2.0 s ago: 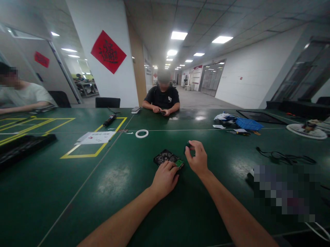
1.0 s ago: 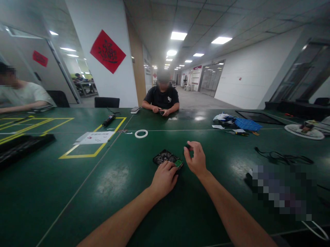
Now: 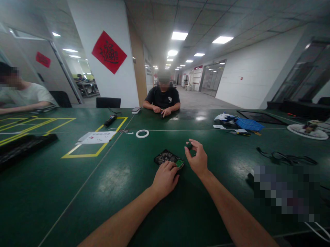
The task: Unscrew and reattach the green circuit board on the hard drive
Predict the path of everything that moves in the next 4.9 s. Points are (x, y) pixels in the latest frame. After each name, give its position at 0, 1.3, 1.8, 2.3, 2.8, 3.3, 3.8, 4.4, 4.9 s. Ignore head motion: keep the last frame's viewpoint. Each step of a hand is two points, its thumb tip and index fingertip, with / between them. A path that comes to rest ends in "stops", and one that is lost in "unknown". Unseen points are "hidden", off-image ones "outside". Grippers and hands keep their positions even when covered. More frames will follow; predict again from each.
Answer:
screwdriver with green and black handle: (188, 148) (188, 149) (188, 149) (187, 149) (201, 145) (197, 154) (195, 156) (186, 164) (196, 148)
left hand: (178, 175)/(181, 169) (177, 174)/(181, 169) (178, 175)/(181, 169) (178, 175)/(181, 169) (177, 174)/(180, 168) (168, 174)/(162, 151) (173, 178)/(171, 156) (171, 177)/(175, 166) (174, 178)/(172, 154)
right hand: (187, 148)/(191, 142) (186, 148)/(189, 142) (186, 149)/(188, 141) (185, 150)/(188, 140) (198, 144)/(202, 136) (195, 154)/(195, 153) (190, 156)/(190, 157) (181, 167)/(182, 168) (193, 149)/(194, 142)

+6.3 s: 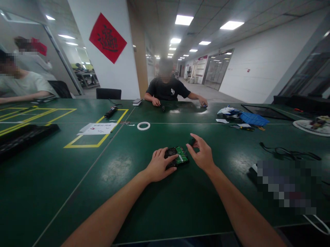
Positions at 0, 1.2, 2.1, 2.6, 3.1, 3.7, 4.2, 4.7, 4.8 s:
black hard drive with green circuit board: (175, 156) (176, 157) (175, 157) (175, 157) (176, 157) (175, 158) (177, 154) (177, 149) (178, 149)
left hand: (175, 169)/(178, 155) (174, 169)/(178, 157) (174, 169)/(178, 157) (174, 169)/(178, 156) (174, 169)/(178, 157) (173, 168)/(178, 157) (175, 163)/(179, 153) (176, 160)/(180, 148) (176, 160)/(180, 148)

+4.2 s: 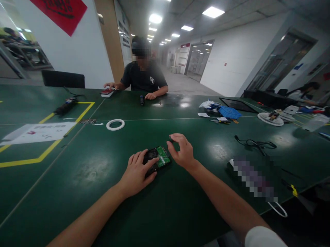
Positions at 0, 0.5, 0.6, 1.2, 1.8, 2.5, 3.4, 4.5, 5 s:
screwdriver with green and black handle: (174, 145) (173, 144) (173, 142) (175, 143) (177, 143) (175, 146) (185, 145) (174, 158) (183, 146)
left hand: (154, 171)/(159, 158) (156, 167)/(160, 152) (156, 167)/(160, 152) (156, 169)/(160, 155) (159, 175)/(162, 160) stops
right hand: (170, 143)/(170, 137) (174, 146)/(177, 139) (176, 146)/(178, 138) (174, 146)/(177, 137) (177, 146)/(179, 137) (174, 148)/(176, 138) (184, 146)/(183, 144) (169, 160)/(168, 160) (177, 147)/(177, 147)

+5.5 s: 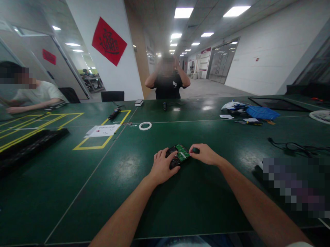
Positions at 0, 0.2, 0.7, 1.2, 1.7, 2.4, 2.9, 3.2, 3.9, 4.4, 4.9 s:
black hard drive with green circuit board: (177, 155) (176, 156) (180, 166) (185, 165) stops
screwdriver with green and black handle: (195, 150) (197, 144) (199, 136) (196, 139) stops
left hand: (178, 167)/(177, 152) (178, 161)/(173, 148) (164, 162)/(171, 147) (173, 171)/(179, 156) (173, 171)/(178, 156) (171, 169)/(181, 155) stops
right hand: (191, 153)/(190, 153) (192, 145)/(191, 144) (196, 138)/(198, 132) (194, 140)/(197, 131) (192, 141)/(195, 133) (194, 141)/(193, 130) (194, 140)/(197, 132) stops

